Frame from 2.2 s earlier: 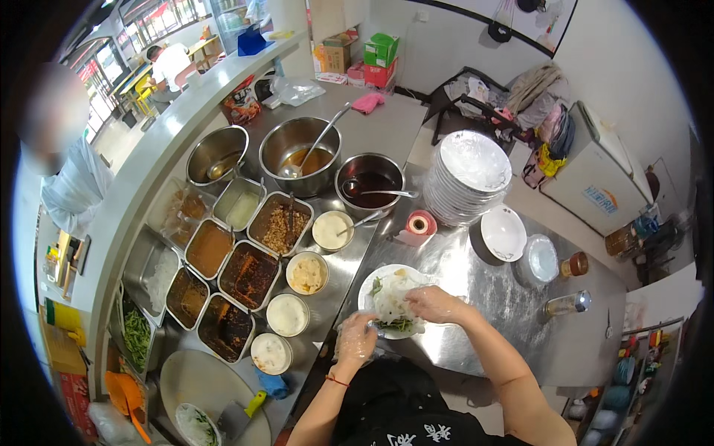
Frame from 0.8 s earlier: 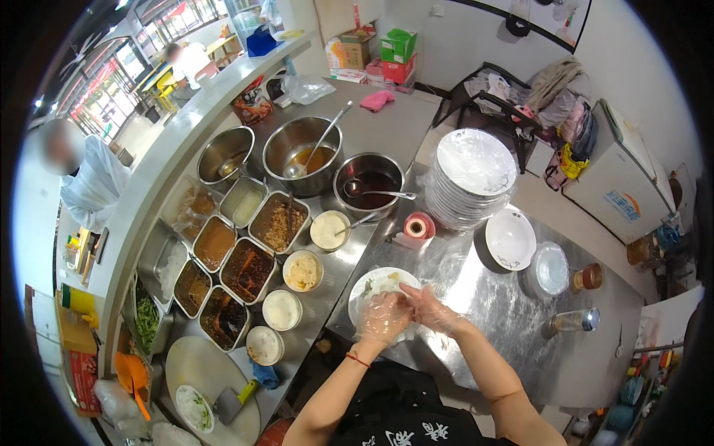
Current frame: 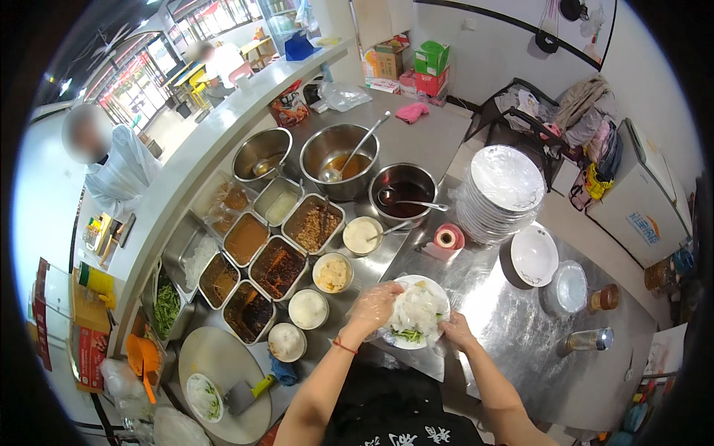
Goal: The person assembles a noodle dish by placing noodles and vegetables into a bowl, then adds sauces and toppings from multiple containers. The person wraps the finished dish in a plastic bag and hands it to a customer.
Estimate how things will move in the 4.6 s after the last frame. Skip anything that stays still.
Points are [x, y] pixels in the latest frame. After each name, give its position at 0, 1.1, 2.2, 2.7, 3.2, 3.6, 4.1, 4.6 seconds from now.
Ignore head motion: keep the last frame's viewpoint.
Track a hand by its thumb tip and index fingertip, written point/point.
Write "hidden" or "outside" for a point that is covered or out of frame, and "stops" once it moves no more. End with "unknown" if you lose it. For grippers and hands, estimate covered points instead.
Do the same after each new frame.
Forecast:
white shallow bowl: [416, 312] [244, 337] [223, 340] [224, 342] [221, 340] stops
clear plastic bag with noodles and cucumber: [415, 312] [245, 338] [222, 340] [224, 342] [221, 339] stops
small metal dark sauce ladle: hidden [214, 267] [216, 288] [218, 290] [222, 290] [234, 277] [180, 316] [182, 333]
left hand: [390, 297]/[398, 291] [237, 367]/[245, 352] [211, 369]/[221, 351] stops
right hand: [439, 325]/[435, 315] [233, 253]/[240, 250] [236, 284]/[233, 286] [238, 284]/[233, 285] [240, 284]/[241, 284] [245, 264]/[246, 265] [202, 292]/[205, 295] [236, 333]/[215, 339]

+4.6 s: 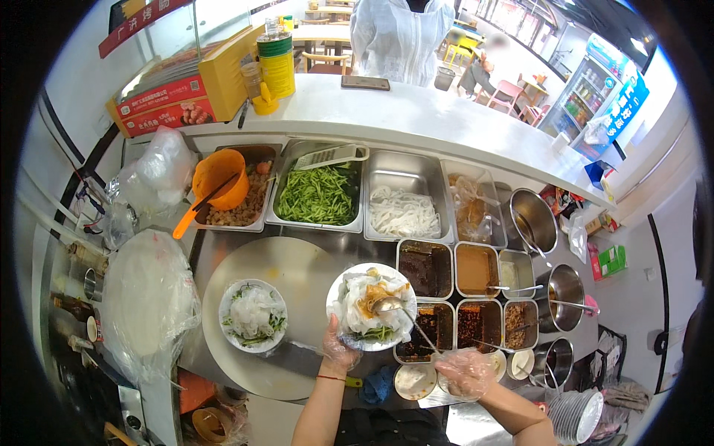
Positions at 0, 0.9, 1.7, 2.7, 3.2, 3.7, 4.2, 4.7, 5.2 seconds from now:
white shallow bowl: [370, 306] [370, 304] [376, 306] [431, 296] [444, 291] [456, 288] [442, 290] [364, 311] [333, 333]
clear plastic bag with noodles and cucumber: [371, 305] [371, 304] [376, 306] [431, 296] [444, 291] [456, 288] [443, 289] [364, 311] [334, 332]
small metal dark sauce ladle: [407, 318] [452, 273] [438, 270] hidden hidden hidden hidden [436, 260] [436, 260]
small metal sesame paste ladle: [496, 288] [496, 288] [496, 288] [496, 279] [519, 275] [543, 267] [518, 274] [505, 280] [505, 280]
small metal chili oil ladle: [439, 348] [439, 348] [439, 348] [439, 348] [439, 348] [439, 348] [439, 348] [439, 348] [429, 328]
right hand: [446, 368]/[431, 359] [469, 286]/[467, 283] [442, 276]/[438, 277] [502, 296]/[500, 292] [554, 285]/[548, 287] [572, 325]/[567, 320] [544, 286]/[539, 287] [476, 340]/[489, 330] [436, 349]/[436, 343]

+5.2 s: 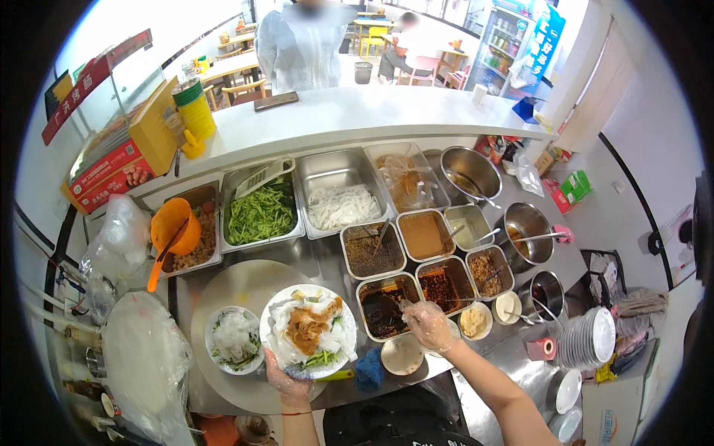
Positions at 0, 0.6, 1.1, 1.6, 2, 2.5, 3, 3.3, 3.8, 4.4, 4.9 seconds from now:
white shallow bowl: [308, 331] [312, 338] [316, 341] [320, 340] [322, 339] [325, 339] [327, 339] [328, 338] [325, 340] [335, 329] [357, 323]
clear plastic bag with noodles and cucumber: [308, 330] [312, 338] [316, 341] [321, 340] [323, 339] [326, 338] [328, 338] [329, 337] [326, 340] [335, 329] [357, 323]
small metal chili oil ladle: [395, 301] [390, 327] [393, 324] [411, 301] [418, 309] [397, 304] [401, 318] [395, 307] [389, 329] [411, 316] [411, 316]
left hand: [263, 348]/[282, 327] [267, 354]/[286, 332] [273, 361]/[289, 338] [278, 358]/[296, 336] unknown
right hand: [410, 319]/[407, 313] [407, 337]/[403, 330] [411, 326]/[409, 325] [431, 314]/[428, 311] [438, 303]/[432, 306] [413, 318]/[410, 311] [421, 331]/[417, 327] [413, 324]/[408, 318] [403, 338]/[403, 334] [495, 296]/[493, 293] [501, 282]/[507, 277]

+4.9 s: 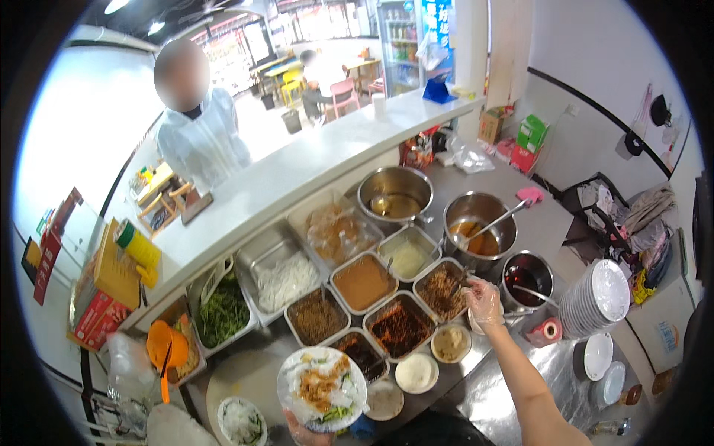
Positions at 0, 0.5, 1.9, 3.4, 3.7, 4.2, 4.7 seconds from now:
white shallow bowl: [321, 388] [338, 372] hidden [301, 401] [301, 393] [299, 382] [310, 369]
clear plastic bag with noodles and cucumber: [321, 388] [339, 372] hidden [298, 400] [297, 393] [297, 381] [306, 369]
small metal dark sauce ladle: [325, 301] [325, 301] [325, 301] [332, 296] [328, 323] [340, 319] [294, 346]
metal peanut spoon: [459, 287] [457, 286] [456, 310] [453, 287] [453, 287] hidden hidden
left hand: [284, 409]/[300, 386] [295, 392]/[314, 371] unknown
right hand: [460, 295]/[467, 286] [459, 278]/[460, 279] [486, 307]/[483, 304] [323, 289]/[329, 285] [339, 326]/[337, 322] [354, 298]/[354, 303] [325, 323]/[323, 327]

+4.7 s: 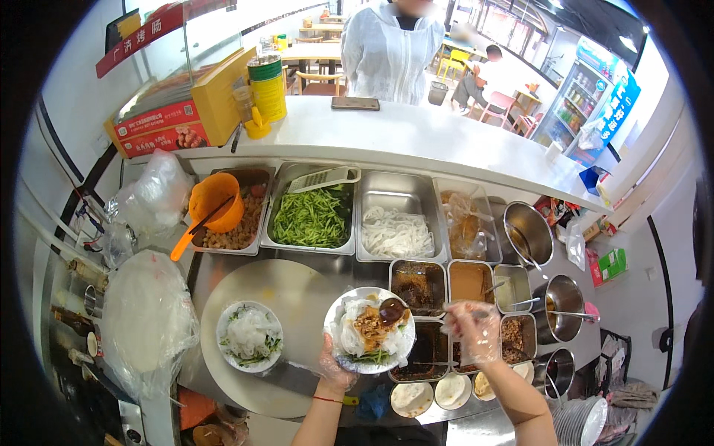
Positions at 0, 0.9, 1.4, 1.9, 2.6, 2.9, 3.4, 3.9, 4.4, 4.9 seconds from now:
white shallow bowl: [369, 330] [363, 366] [251, 407] [255, 373] [298, 355] [291, 350] [308, 350] [313, 341] stops
clear plastic bag with noodles and cucumber: [370, 329] [363, 365] [251, 407] [254, 373] [284, 362] [293, 354] [312, 351] [320, 345] [302, 342] [303, 340]
white bowl of plain noodles and greens: [250, 336] [250, 336] [247, 334] [221, 314] stops
small metal dark sauce ladle: [412, 311] [415, 297] stops
left hand: [325, 333]/[350, 320] [306, 375]/[330, 358] [208, 423]/[221, 403] [202, 377]/[222, 364] [255, 359]/[279, 348] [244, 357]/[271, 344] [263, 327]/[297, 324] [282, 351]/[282, 354] [257, 334]/[265, 334] [307, 345]/[308, 321]
right hand: [458, 308]/[450, 311] [409, 343]/[406, 338] [276, 353]/[273, 344] [276, 355]/[274, 361] [347, 395]/[338, 369] [339, 351]/[333, 341] [336, 351]/[335, 351] [347, 342]/[351, 344] [365, 330]/[362, 337] [314, 335]/[318, 321]

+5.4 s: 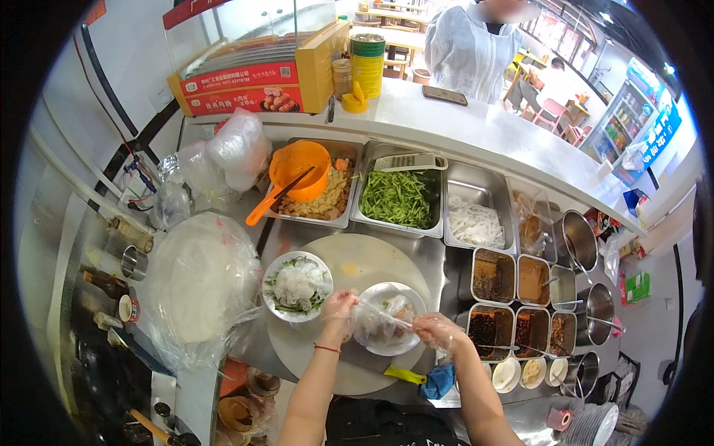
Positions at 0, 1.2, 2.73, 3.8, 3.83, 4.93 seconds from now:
white shallow bowl: [389, 318] [384, 309] stops
white bowl of plain noodles and greens: [297, 285] [300, 283] [457, 328] stops
left hand: [357, 297]/[357, 295] [300, 312]/[299, 302] [420, 359]/[412, 338] [421, 357]/[417, 334] stops
right hand: [422, 318]/[421, 322] [405, 336]/[408, 327] [495, 287]/[496, 285] [503, 295]/[500, 292] stops

